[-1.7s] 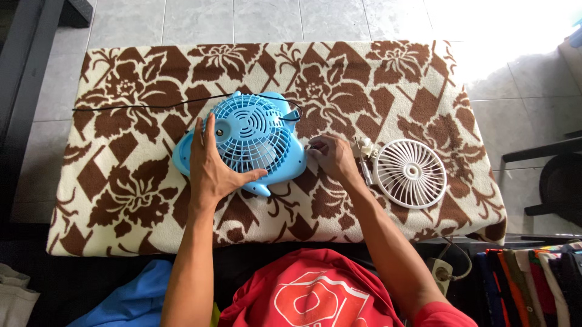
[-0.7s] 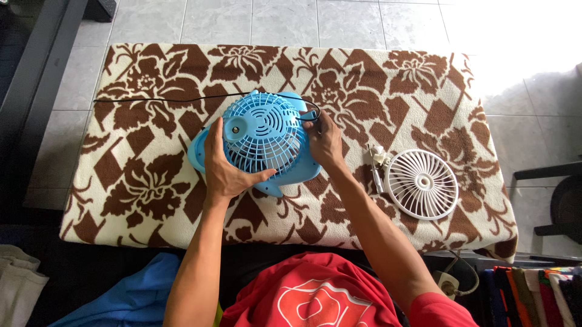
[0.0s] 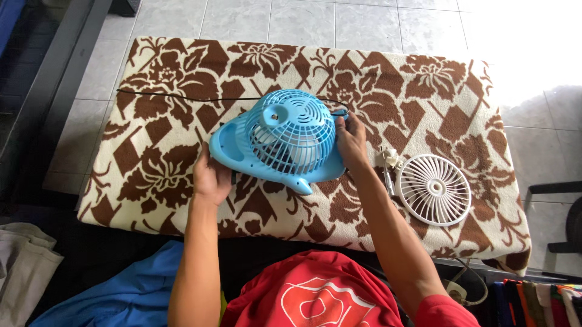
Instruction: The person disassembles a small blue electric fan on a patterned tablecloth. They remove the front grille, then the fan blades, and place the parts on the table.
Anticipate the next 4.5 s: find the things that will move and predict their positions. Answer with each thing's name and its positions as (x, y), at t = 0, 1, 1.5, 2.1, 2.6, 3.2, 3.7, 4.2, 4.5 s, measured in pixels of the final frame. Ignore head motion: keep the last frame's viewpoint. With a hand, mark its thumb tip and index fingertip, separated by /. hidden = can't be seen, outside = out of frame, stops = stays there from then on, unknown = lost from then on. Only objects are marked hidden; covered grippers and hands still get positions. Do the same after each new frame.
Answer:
blue fan body with domed grille: (284, 139) (288, 139) (285, 128) (287, 116) (302, 107) stops
blue spoked front cover: hidden hidden hidden (259, 163) (257, 169) (249, 200) (290, 186) (375, 179) (448, 185)
left hand: (201, 142)/(231, 137) (207, 145)/(248, 131) (220, 154)/(251, 135) (219, 147)/(240, 142) (193, 158)/(217, 160) (199, 157)/(221, 172) (232, 142)/(256, 153) (300, 124)/(320, 140) (355, 125)/(373, 140)
right hand: (338, 117)/(332, 119) (342, 117)/(335, 119) (344, 116)/(336, 119) (349, 106)/(341, 107) (361, 96)/(355, 99) (353, 100)/(351, 100) (368, 110)/(365, 106) (424, 178)/(405, 182) (461, 206)/(449, 196)

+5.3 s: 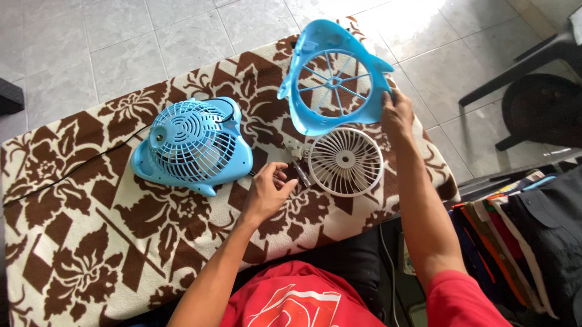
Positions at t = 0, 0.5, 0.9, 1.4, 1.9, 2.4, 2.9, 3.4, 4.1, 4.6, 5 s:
blue fan body with domed grille: (193, 145) (193, 145) (193, 145) (186, 149) (181, 170) (155, 171) (176, 176) (180, 179) (169, 183) (85, 176) (38, 195)
blue spoked front cover: (334, 82) (317, 91) (270, 106) stops
left hand: (295, 181)/(285, 168) (209, 178)/(206, 173) (118, 202)/(101, 203) (143, 173)/(125, 157) (142, 210)/(121, 193) (101, 228)/(97, 221) (92, 200)/(113, 213) (99, 201)/(125, 197) (101, 214)/(127, 204) (96, 216)/(120, 205) (60, 236)/(72, 226)
right hand: (385, 93)/(385, 92) (372, 96)/(377, 91) (250, 130)/(247, 115) (224, 187)/(233, 122) (226, 195)/(229, 129) (204, 163)/(222, 151) (213, 110)/(219, 115) (226, 127)/(233, 133) (236, 163)/(238, 160) (170, 149)/(170, 144) (178, 158)/(177, 152)

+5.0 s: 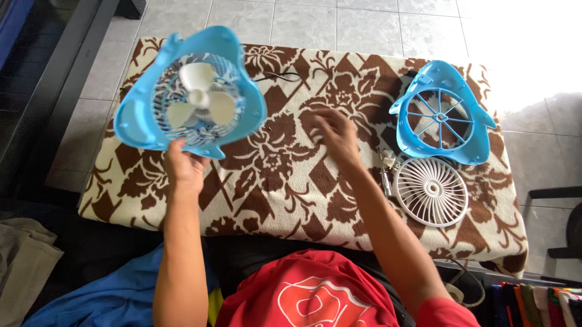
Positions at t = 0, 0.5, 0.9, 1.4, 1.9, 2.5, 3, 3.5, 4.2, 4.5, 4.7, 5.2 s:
blue fan body with domed grille: (193, 96) (173, 110) (180, 113) stops
left hand: (183, 139)/(191, 136) (167, 143)/(175, 140) (203, 142)/(198, 147) (259, 180)/(257, 177) (266, 154)/(265, 156) (275, 132)/(273, 132) (268, 185)/(268, 183) (265, 189)/(269, 186) (296, 165)/(297, 163) (308, 160)/(308, 158) (310, 160)/(310, 158) (323, 157)/(322, 154)
right hand: (317, 120)/(313, 114) (370, 174)/(366, 171) (343, 189)/(346, 181) (353, 180)/(358, 179) (351, 174)/(354, 177) (348, 178)/(351, 177) (318, 136)/(316, 133) (301, 111)/(300, 113) (354, 116)/(353, 113) (353, 113)/(353, 110) (352, 111)/(351, 113) (355, 119)/(354, 119)

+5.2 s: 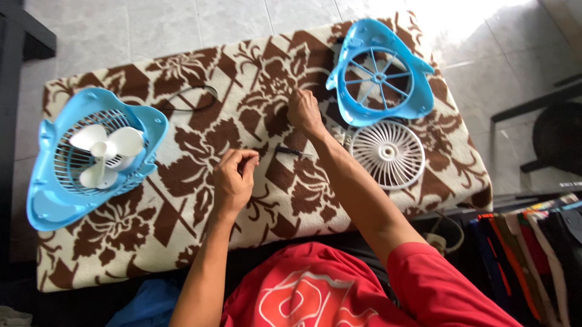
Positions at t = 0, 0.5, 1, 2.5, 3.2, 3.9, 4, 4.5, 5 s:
blue fan body with domed grille: (97, 156) (97, 156) (97, 156) (97, 156) (86, 152) (198, 154) (210, 159) (228, 165) (227, 167)
left hand: (258, 156)/(256, 154) (278, 149)/(277, 146) (277, 151)/(276, 149) (200, 166)/(196, 162) (131, 172)/(129, 167) (163, 176)/(164, 184) (170, 174)/(170, 183) (186, 154)/(195, 160) (158, 147)/(163, 150)
right hand: (294, 101)/(294, 101) (306, 113)/(303, 107) (292, 120)/(293, 117) (313, 128)/(312, 126) (203, 136)/(205, 134) (281, 128)/(277, 124) (286, 139)/(282, 139) (284, 183)/(288, 178) (306, 152)/(309, 149)

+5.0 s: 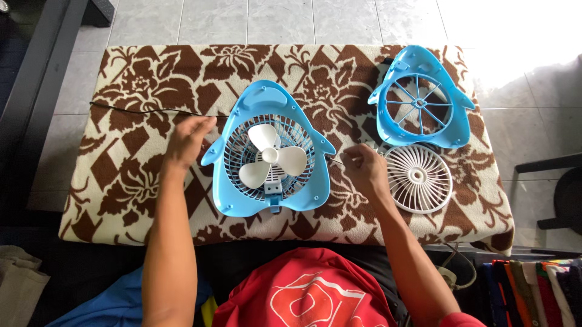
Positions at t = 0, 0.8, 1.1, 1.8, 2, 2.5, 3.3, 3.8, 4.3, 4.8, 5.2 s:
left hand: (214, 122)/(213, 127) (277, 172)/(264, 154) (276, 167)/(262, 156) (278, 171)/(259, 149) (283, 177)/(264, 145) (279, 177)/(265, 151) (276, 178)/(267, 152) (276, 138)/(257, 164) (275, 146)/(268, 163) (273, 142)/(277, 151) (276, 135)/(272, 150)
right hand: (344, 156)/(347, 155) (324, 123)/(322, 115) (279, 136)/(290, 156) (280, 136)/(282, 149) (279, 142)/(285, 153) (275, 152)/(283, 155) (277, 149)/(286, 156) (284, 142)/(284, 155) (277, 149)/(284, 156) (276, 147)/(281, 155) (283, 136)/(286, 143)

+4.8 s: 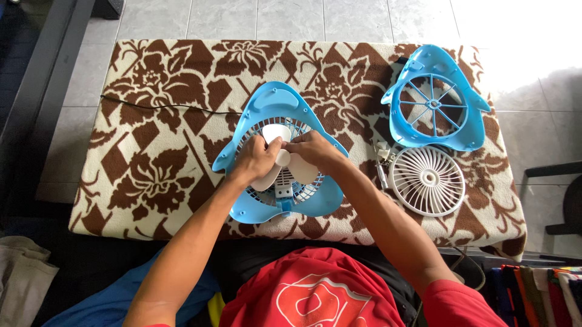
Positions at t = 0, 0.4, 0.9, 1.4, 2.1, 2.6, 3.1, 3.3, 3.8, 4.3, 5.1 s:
white three-blade propeller: (282, 158) (283, 154) (352, 149) (437, 169) (451, 171) (439, 180) stops
silver screwdriver: (382, 176) (382, 176) (382, 176) (382, 176) (382, 176) (382, 176) (380, 164) (378, 155) (357, 134) (300, 145) (296, 150)
left hand: (280, 140)/(283, 149) (283, 132)/(278, 148) (329, 145)/(325, 146) (405, 191)/(403, 167) (411, 195)/(411, 174) (368, 182)/(367, 175) (284, 198)/(270, 145) (282, 200)/(268, 150) (289, 196)/(270, 144) (293, 168)/(294, 157) (293, 168)/(290, 163)
right hand: (282, 144)/(287, 153) (290, 134)/(293, 141) (375, 149)/(371, 145) (455, 177)/(458, 169) (473, 176)/(474, 167) (425, 167)/(428, 159) (375, 177)/(386, 168) (383, 171)/(390, 162) (353, 139)/(359, 126) (294, 154)/(300, 148) (289, 160)/(297, 152)

